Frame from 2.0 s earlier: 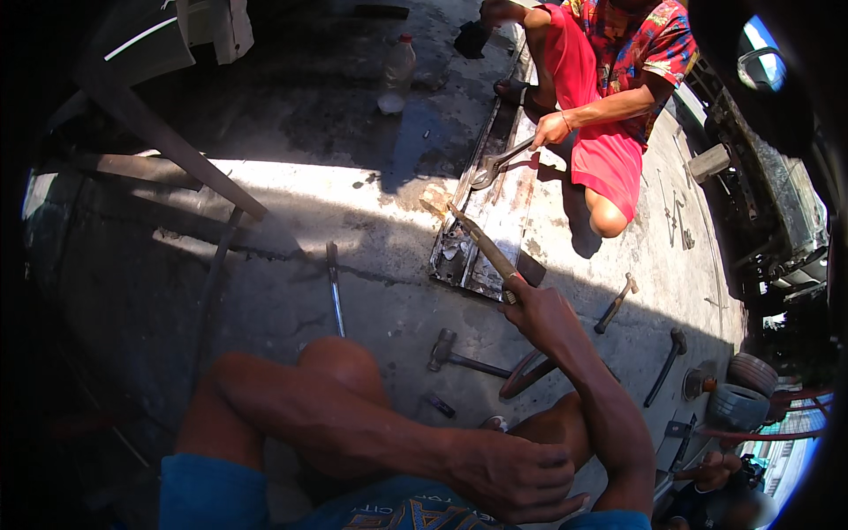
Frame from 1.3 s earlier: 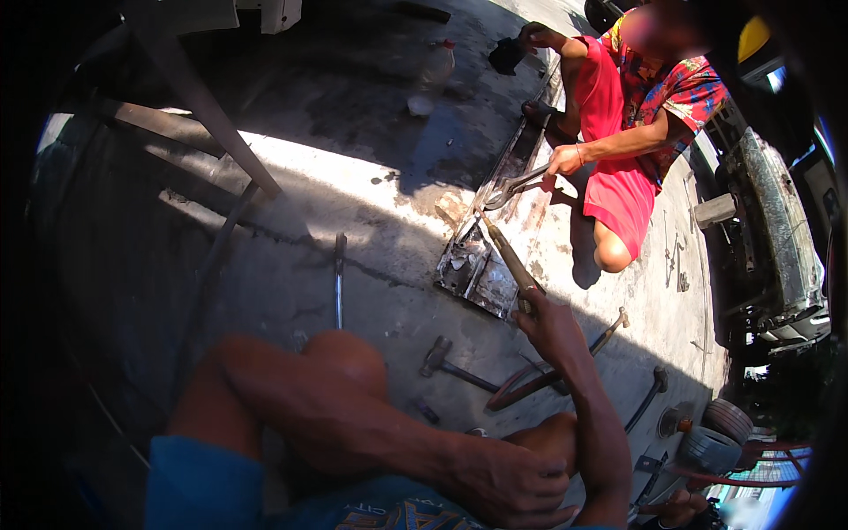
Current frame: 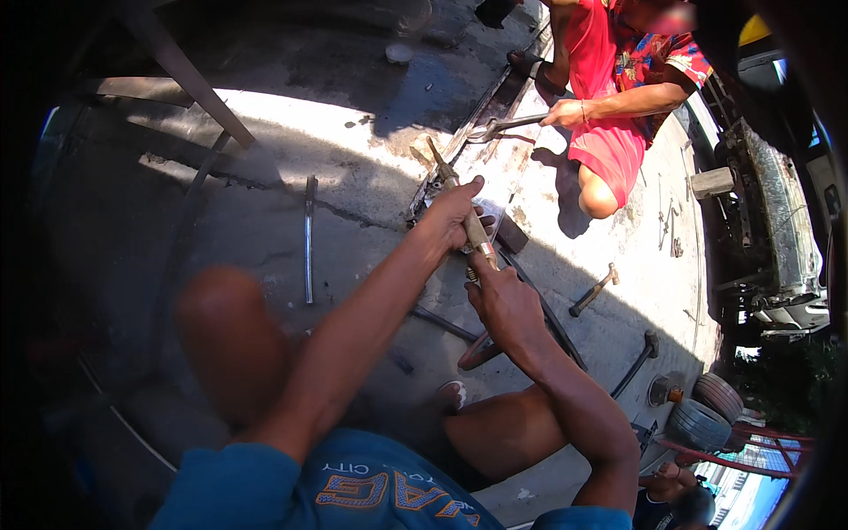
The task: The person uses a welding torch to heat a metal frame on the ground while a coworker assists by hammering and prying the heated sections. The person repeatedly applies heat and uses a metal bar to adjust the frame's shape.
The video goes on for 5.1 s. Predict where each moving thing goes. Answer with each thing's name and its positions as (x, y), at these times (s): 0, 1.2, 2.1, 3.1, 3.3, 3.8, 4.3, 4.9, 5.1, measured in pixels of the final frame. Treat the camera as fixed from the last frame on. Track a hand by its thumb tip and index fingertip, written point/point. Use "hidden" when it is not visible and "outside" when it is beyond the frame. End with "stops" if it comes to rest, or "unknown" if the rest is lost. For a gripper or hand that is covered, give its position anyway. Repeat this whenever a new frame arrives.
brass welding torch with hose: (466, 219) (419, 227) (422, 224) (418, 232) (411, 230) (405, 228) (406, 229) (403, 230) (399, 231)
ball-peen hammer with dark metal handle: (437, 321) (444, 330) (527, 279) (460, 155) (453, 154) (457, 165) (463, 165) (464, 151) (460, 111)
left hand: (479, 176)/(479, 196) (440, 214)/(429, 225) (444, 217)/(434, 228) (439, 223)/(431, 233) (432, 216)/(423, 228) (424, 213)/(417, 223) stops
right hand: (470, 297)/(479, 258) (443, 343)/(445, 323) (502, 262)/(506, 280) (467, 166)/(458, 146) (459, 170)/(449, 150) (460, 170)/(452, 150) (466, 179)/(456, 159) (466, 165)/(460, 142) (455, 140)/(452, 107)

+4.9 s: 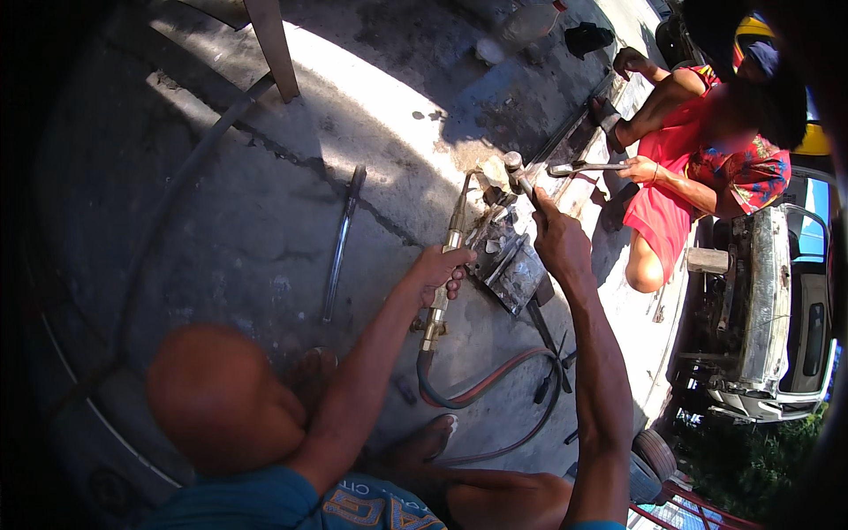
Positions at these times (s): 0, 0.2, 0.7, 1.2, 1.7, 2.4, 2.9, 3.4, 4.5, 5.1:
ball-peen hammer with dark metal handle: (531, 193) (556, 161) (553, 164) (533, 215) (522, 218) (547, 172) (559, 166) (540, 200) (535, 176) (541, 183)
left hand: (477, 257)/(465, 262) (473, 256)/(462, 263) (477, 260)/(465, 268) (476, 261)/(463, 268) (480, 264)/(467, 268) (472, 261)/(460, 265) (470, 259)/(456, 263) (469, 261)/(456, 264) (470, 254)/(458, 259) (471, 272)/(456, 276)
right hand: (540, 218)/(540, 191) (550, 198)/(564, 163) (548, 206)/(561, 168) (528, 243)/(537, 211) (529, 237)/(535, 204) (546, 197)/(555, 170) (553, 192)/(562, 166) (544, 204)/(551, 184) (543, 198)/(545, 175) (547, 207)/(551, 184)

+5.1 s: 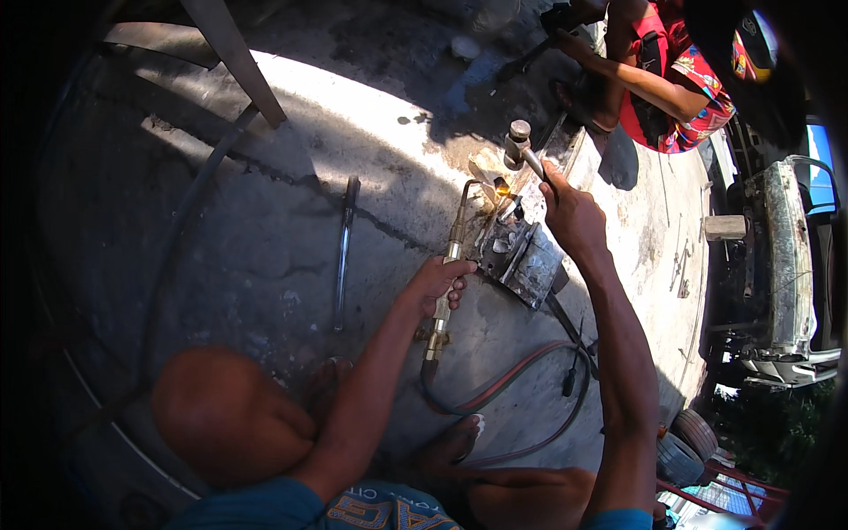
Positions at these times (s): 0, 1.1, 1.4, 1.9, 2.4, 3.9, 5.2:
brass welding torch with hose: (448, 273) (445, 263) (446, 266) (444, 264) (441, 260) (460, 238) (476, 235)
ball-peen hammer with dark metal handle: (535, 166) (581, 241) (527, 240) (537, 236) (521, 221) (564, 309) (555, 302)
left hand: (478, 267)/(463, 273) (468, 269)/(453, 272) (468, 273)/(452, 275) (464, 272)/(449, 273) (463, 266)/(447, 268) (486, 240)/(472, 247) (502, 233)/(486, 243)
right hand: (545, 190)/(546, 166) (569, 241)/(579, 234) (525, 239)/(530, 236) (534, 233)/(528, 226) (527, 219)/(520, 211) (576, 302)/(574, 297) (568, 298)/(565, 299)

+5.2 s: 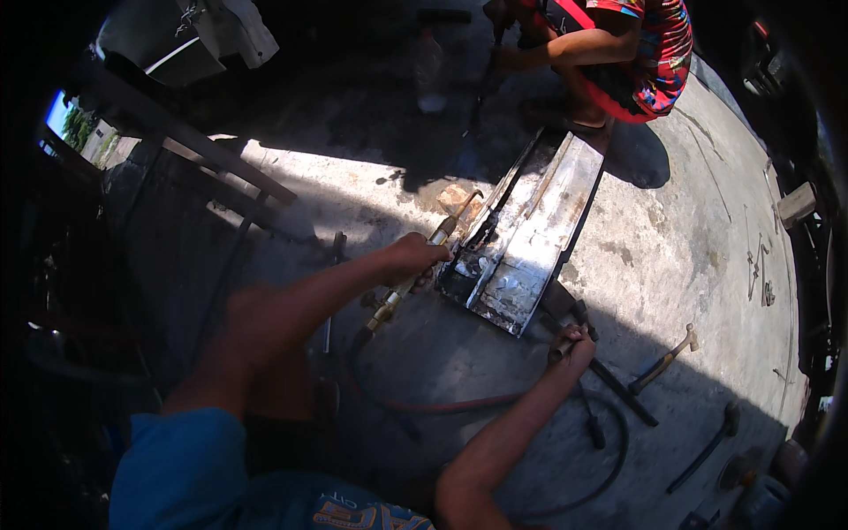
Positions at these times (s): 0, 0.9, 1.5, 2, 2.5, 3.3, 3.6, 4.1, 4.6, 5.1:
brass welding torch with hose: (421, 261) (404, 267) (408, 265) (409, 259) (414, 250) (413, 254) (413, 258) (412, 259) (423, 252) (413, 252)
ball-peen hammer with dark metal handle: (571, 331) (565, 328) (564, 328) (562, 329) (565, 328) (564, 328) (563, 328) (566, 328) (569, 329) (547, 273)
left hand: (451, 256)/(435, 267) (431, 271)/(411, 273) (435, 269)/(416, 272) (438, 261)/(420, 263) (443, 254)/(424, 254) (441, 256)/(425, 257) (439, 261)/(423, 262) (438, 262)/(424, 265) (452, 257)/(437, 265) (441, 253)/(427, 260)
right hand: (588, 325)/(582, 327) (580, 321)/(576, 320) (579, 320)/(575, 319) (579, 321)/(576, 319) (582, 321)/(577, 320) (580, 320)/(576, 319) (580, 320)/(577, 318) (582, 320)/(578, 319) (588, 323)/(579, 317) (553, 272)/(543, 262)

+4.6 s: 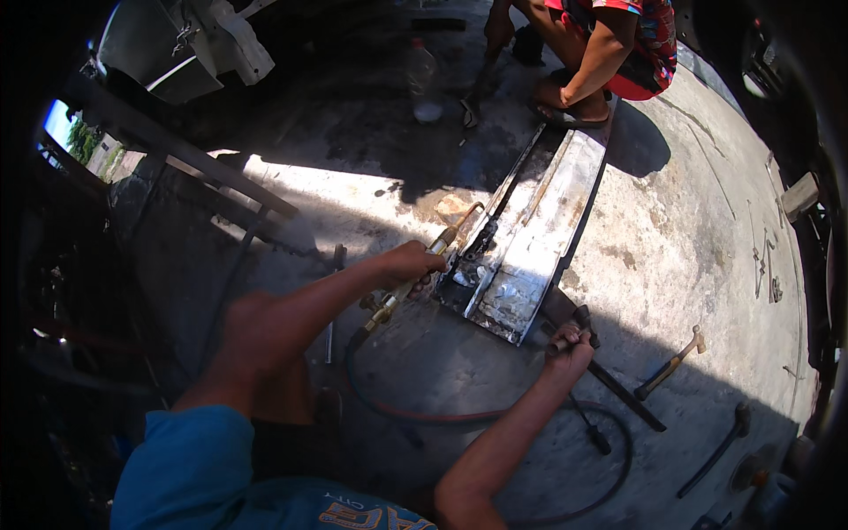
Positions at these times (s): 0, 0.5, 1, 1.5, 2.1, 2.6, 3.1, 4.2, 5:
brass welding torch with hose: (420, 262) (410, 262) (392, 254) (394, 252) (383, 251) (379, 252) (376, 252) (392, 250) (407, 278)
ball-peen hammer with dark metal handle: (571, 335) (545, 280) (522, 249) (495, 245) (496, 239) (533, 252) (512, 246) (504, 252) (636, 347)
left hand: (449, 266)/(434, 275) (437, 262)/(424, 270) (418, 253)/(403, 263) (420, 255)/(405, 264) (410, 247)/(395, 257) (406, 249)/(393, 256) (402, 250)/(387, 256) (415, 257)/(397, 263) (440, 271)/(420, 287)
right hand: (590, 329)/(581, 323) (551, 278)/(541, 269) (517, 242)/(499, 251) (504, 240)/(488, 251) (493, 241)/(478, 256) (528, 245)/(513, 258) (503, 246)/(493, 261) (505, 250)/(491, 262) (638, 362)/(639, 347)

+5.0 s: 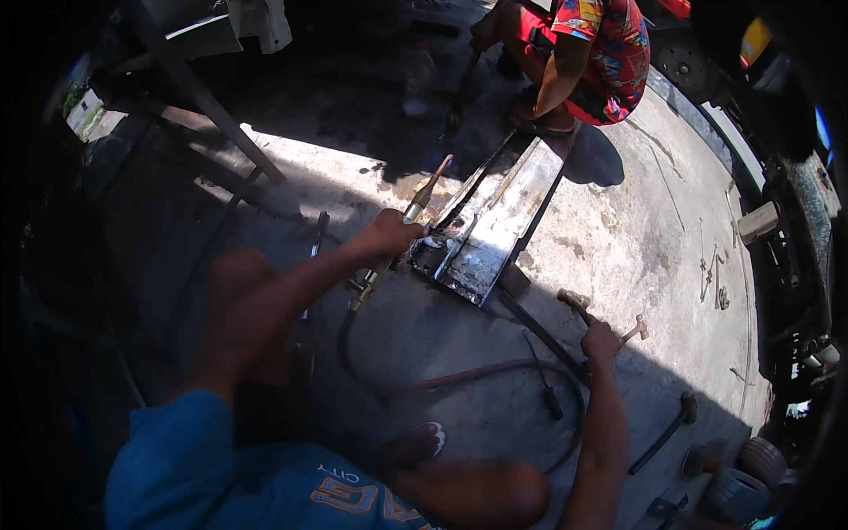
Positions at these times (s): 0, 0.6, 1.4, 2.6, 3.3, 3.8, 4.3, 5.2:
brass welding torch with hose: (398, 235) (379, 253) (512, 321) (477, 273) (467, 283) (470, 299) (467, 303) (481, 316)
left hand: (427, 230)/(408, 243) (406, 255)/(386, 268) (531, 307)/(523, 321) (497, 247)/(495, 268) (496, 266)/(489, 279) (493, 277)/(489, 289) (487, 304)/(487, 326) (503, 315)/(503, 342)
right hand: (591, 335)/(592, 323) (589, 371)/(589, 363) (482, 416)/(506, 375) (477, 336)/(498, 300) (455, 348)/(479, 311) (456, 341)/(461, 333) (468, 363)/(468, 349) (486, 383)/(492, 350)

